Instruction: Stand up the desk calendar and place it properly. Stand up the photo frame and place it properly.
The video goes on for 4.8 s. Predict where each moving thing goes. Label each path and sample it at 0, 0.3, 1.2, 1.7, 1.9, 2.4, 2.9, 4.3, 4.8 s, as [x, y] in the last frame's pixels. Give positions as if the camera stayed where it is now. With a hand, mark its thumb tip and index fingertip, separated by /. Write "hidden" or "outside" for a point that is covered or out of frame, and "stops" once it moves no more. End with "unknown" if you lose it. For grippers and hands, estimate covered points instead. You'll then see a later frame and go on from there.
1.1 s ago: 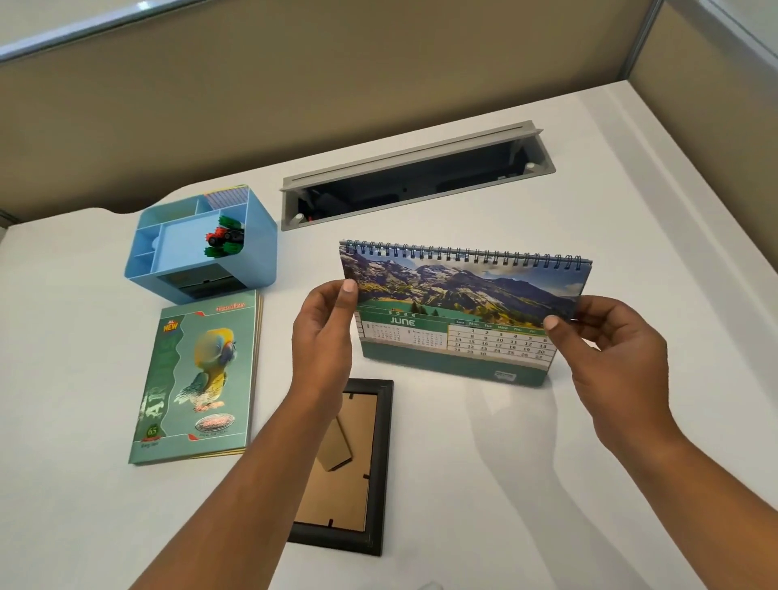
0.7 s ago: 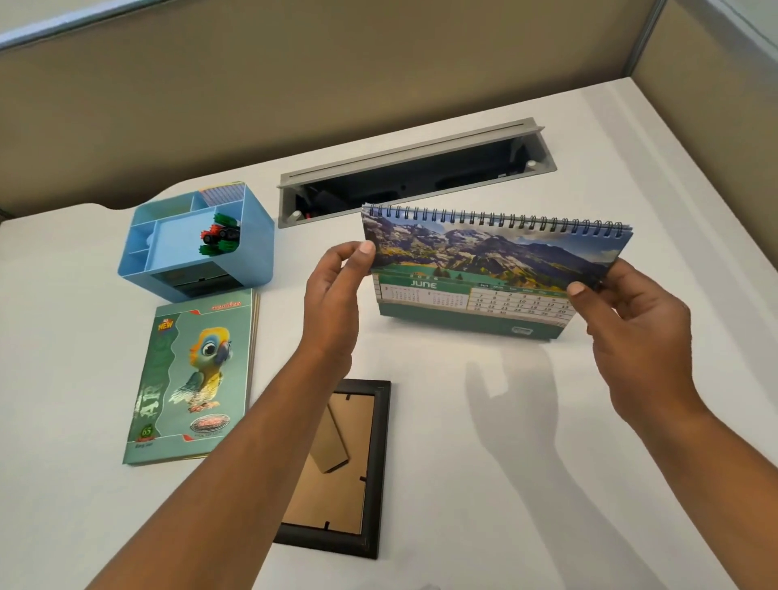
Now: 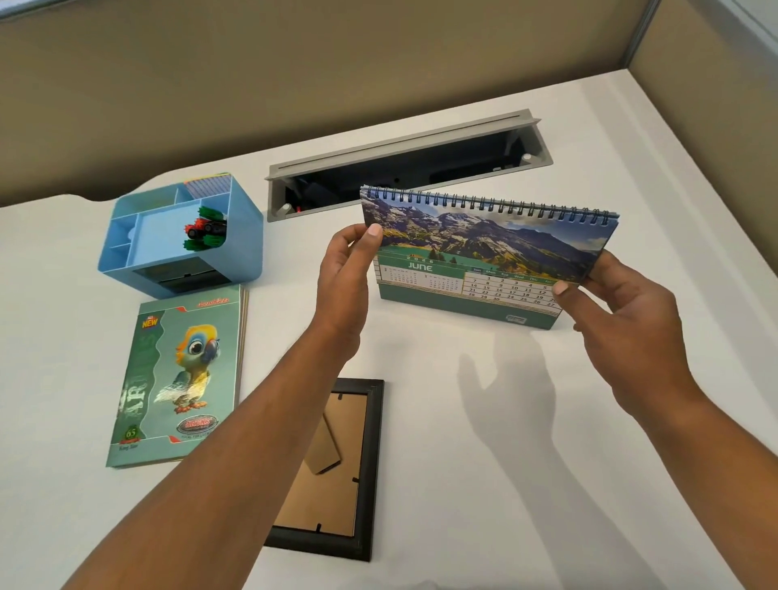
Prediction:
dark photo frame with cardboard stand: [323, 468] [323, 468] [323, 468] [328, 470] [330, 475] [291, 481] [286, 480] [275, 379] [276, 335]
left hand: [370, 229]/[376, 231] [369, 234]/[375, 234] [253, 491]/[227, 474] [280, 504]/[269, 491] [267, 504]/[258, 484] [234, 485]/[225, 464] [235, 451]/[239, 435] [227, 343]/[245, 321] [181, 315]/[251, 306]
right hand: [559, 285]/[556, 248] [556, 291]/[550, 262] [398, 503]/[429, 504] [360, 507]/[371, 493] [364, 505]/[362, 489] [324, 497]/[290, 478] [232, 542]/[269, 499] [250, 372]/[284, 371] [270, 280]/[280, 306]

